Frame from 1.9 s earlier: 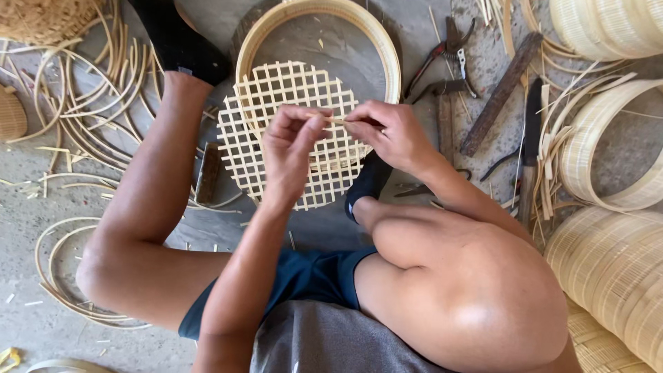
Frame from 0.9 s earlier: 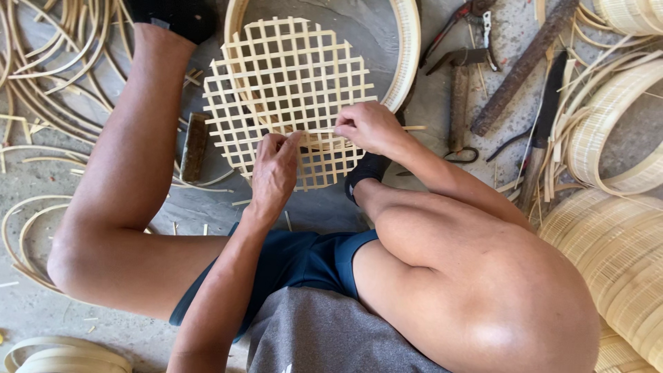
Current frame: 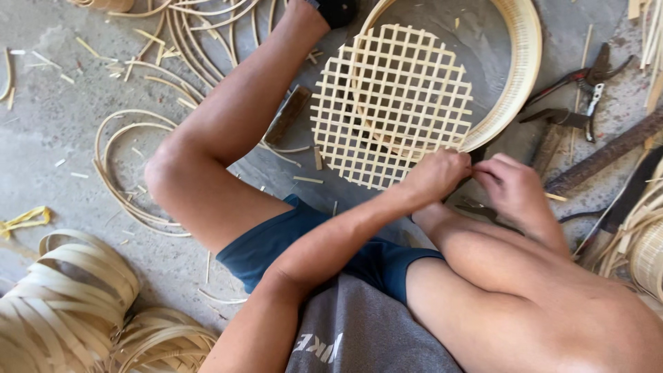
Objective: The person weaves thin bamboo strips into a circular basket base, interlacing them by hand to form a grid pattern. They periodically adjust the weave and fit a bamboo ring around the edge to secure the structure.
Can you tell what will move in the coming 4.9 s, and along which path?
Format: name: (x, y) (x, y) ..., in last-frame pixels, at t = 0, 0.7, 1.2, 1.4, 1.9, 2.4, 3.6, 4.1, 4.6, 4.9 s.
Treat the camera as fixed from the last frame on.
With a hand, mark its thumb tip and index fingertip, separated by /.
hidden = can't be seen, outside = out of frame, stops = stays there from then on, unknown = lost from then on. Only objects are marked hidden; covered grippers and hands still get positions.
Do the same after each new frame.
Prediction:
round woven bamboo lattice: (392, 108) (392, 108) (392, 108) (392, 108) (392, 108) (392, 108) (443, 94) (442, 87) (448, 96) (446, 94)
short thin bamboo strip: (471, 167) (502, 169) (528, 168) (518, 162) (524, 170) (509, 146) (424, 123) (430, 128) (444, 120) (443, 118)
short pale bamboo strip: (308, 179) (308, 179) (308, 179) (313, 176) (325, 167) (317, 168) (317, 168) (317, 168) (317, 168) hidden
left hand: (471, 172)/(468, 170) (488, 175)/(489, 166) (323, 168)/(323, 169) (328, 177)/(327, 180) (341, 188)/(337, 191) (431, 135)/(417, 140) (419, 136)/(414, 133) (429, 134)/(425, 133) (427, 120)/(423, 116) (430, 121)/(427, 122)
right hand: (475, 176)/(476, 170) (516, 175)/(511, 164) (530, 161)/(531, 157) (529, 158)/(528, 156) (535, 160)/(533, 160) (513, 142)/(508, 140) (424, 122)/(431, 125) (436, 125)/(438, 126) (447, 124)/(442, 130) (448, 120)/(444, 129)

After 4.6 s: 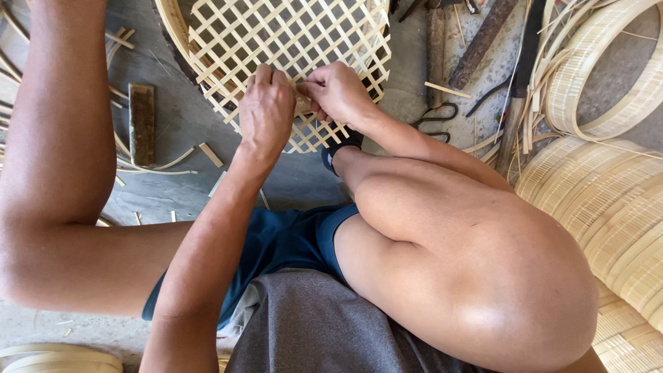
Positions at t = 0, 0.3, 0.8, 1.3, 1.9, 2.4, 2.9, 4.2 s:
round woven bamboo lattice: (289, 54) (286, 52) (294, 62) (287, 54) (290, 58) (276, 55) (268, 51) (304, 67)
left hand: (282, 91)/(276, 88) (285, 91)/(282, 94) (281, 91)/(279, 89) (284, 89)/(278, 87) (285, 84)/(279, 88) (268, 87)/(258, 92) (279, 92)/(287, 98) (225, 183)/(223, 185)
right hand: (302, 87)/(302, 95) (301, 82)/(303, 92) (301, 89)/(312, 104) (298, 83)/(310, 101) (307, 81)/(307, 85) (408, 32)/(406, 17) (392, 76)/(386, 60) (432, 60)/(427, 55)

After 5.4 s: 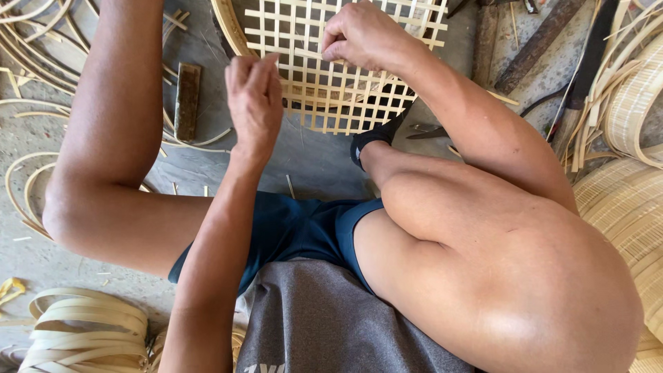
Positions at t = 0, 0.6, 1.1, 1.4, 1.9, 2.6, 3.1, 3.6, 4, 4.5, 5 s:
round woven bamboo lattice: (345, 41) (344, 37) (347, 34) (349, 33) (351, 37) (349, 39) (349, 39) (351, 34) (351, 38) (349, 23) (346, 26)
bamboo basket ring: (321, 17) (321, 17) (321, 17) (328, 4) outside outside stops
short pale bamboo strip: (306, 54) (311, 48) (319, 50) (321, 53) (321, 51) (391, 73) (421, 73) (364, 43) (320, 20) (308, 15) (308, 8)
left hand: (269, 65)/(271, 55) (280, 63)/(282, 47) (247, 40)/(224, 10) (261, 49)/(227, 13) (262, 46)/(229, 16) (386, 81)/(382, 87) (420, 95)/(422, 94) (314, 65)/(313, 78) (316, 31)/(307, 40) (314, 36)/(309, 32) (300, 25)/(294, 11)
right hand: (326, 58)/(329, 56) (327, 50)/(331, 50) (331, 51)/(335, 55) (326, 50)/(329, 55) (328, 51)/(329, 53) (401, 71)/(404, 66) (433, 81)/(431, 79) (436, 48)/(430, 48) (325, 16)/(329, 16) (312, 12)/(320, 8) (318, 20)/(325, 19)

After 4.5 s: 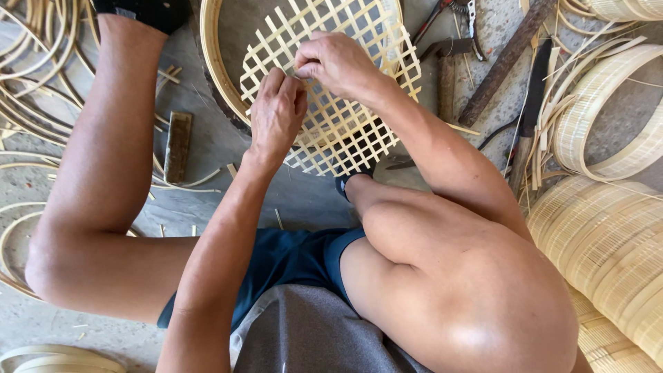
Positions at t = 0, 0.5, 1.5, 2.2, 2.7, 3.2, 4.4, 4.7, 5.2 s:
round woven bamboo lattice: (330, 85) (328, 88) (335, 95) hidden hidden (333, 96) (346, 118) (350, 113) (368, 121)
left hand: (300, 93)/(295, 91) (288, 85)/(283, 76) (279, 77)/(279, 82) unknown

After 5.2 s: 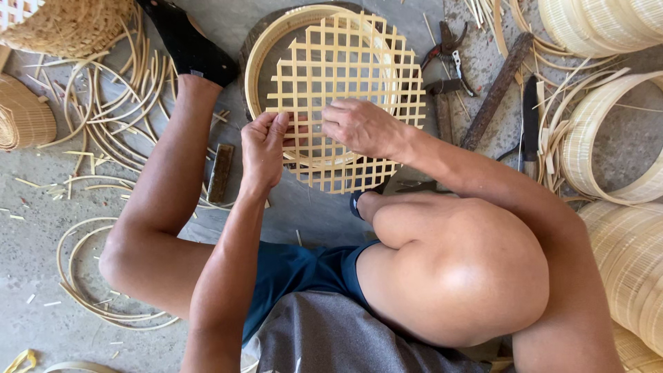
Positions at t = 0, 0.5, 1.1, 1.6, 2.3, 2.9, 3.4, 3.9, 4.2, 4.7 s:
round woven bamboo lattice: (346, 103) (340, 95) (328, 69) (331, 62) (333, 64) (325, 94) (324, 85) (322, 91) (322, 93) (322, 86)
left hand: (284, 112)/(295, 115) (279, 113)/(290, 112) (269, 118)/(280, 111) (252, 122)/(269, 106) (294, 141)/(298, 134) (194, 83)/(172, 79) (191, 75)/(169, 73) stops
right hand: (328, 128)/(340, 131) (329, 124)/(329, 118) (340, 82)/(355, 74) (340, 75)/(359, 65) (340, 73)/(360, 65) (329, 102)/(341, 83) (325, 95)/(340, 80) (326, 96)/(341, 78) (326, 97)/(340, 82) (325, 94)/(337, 84)

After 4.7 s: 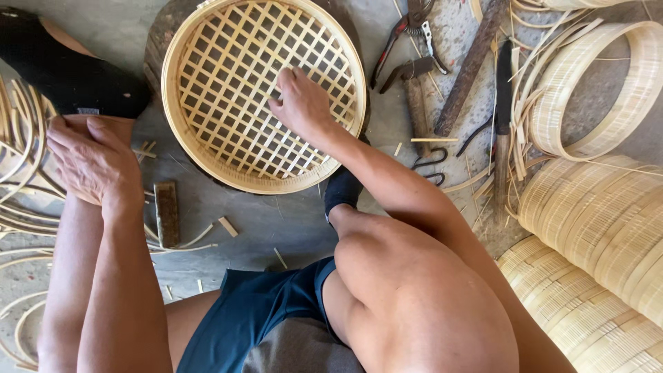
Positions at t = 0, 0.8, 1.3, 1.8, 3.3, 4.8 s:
round woven bamboo lattice: (266, 91) (277, 115) (265, 96) (268, 104) (263, 102) (253, 102)
left hand: (91, 123)/(63, 121) (91, 117)/(59, 120) (88, 119)/(59, 123) (95, 124)/(67, 126) (85, 125)/(59, 127) (89, 133)/(64, 138)
right hand: (272, 100)/(284, 85) (265, 118)/(268, 120) (249, 99)/(257, 94) (254, 100)/(262, 100) (265, 101)/(267, 105) (339, 81)/(338, 67)

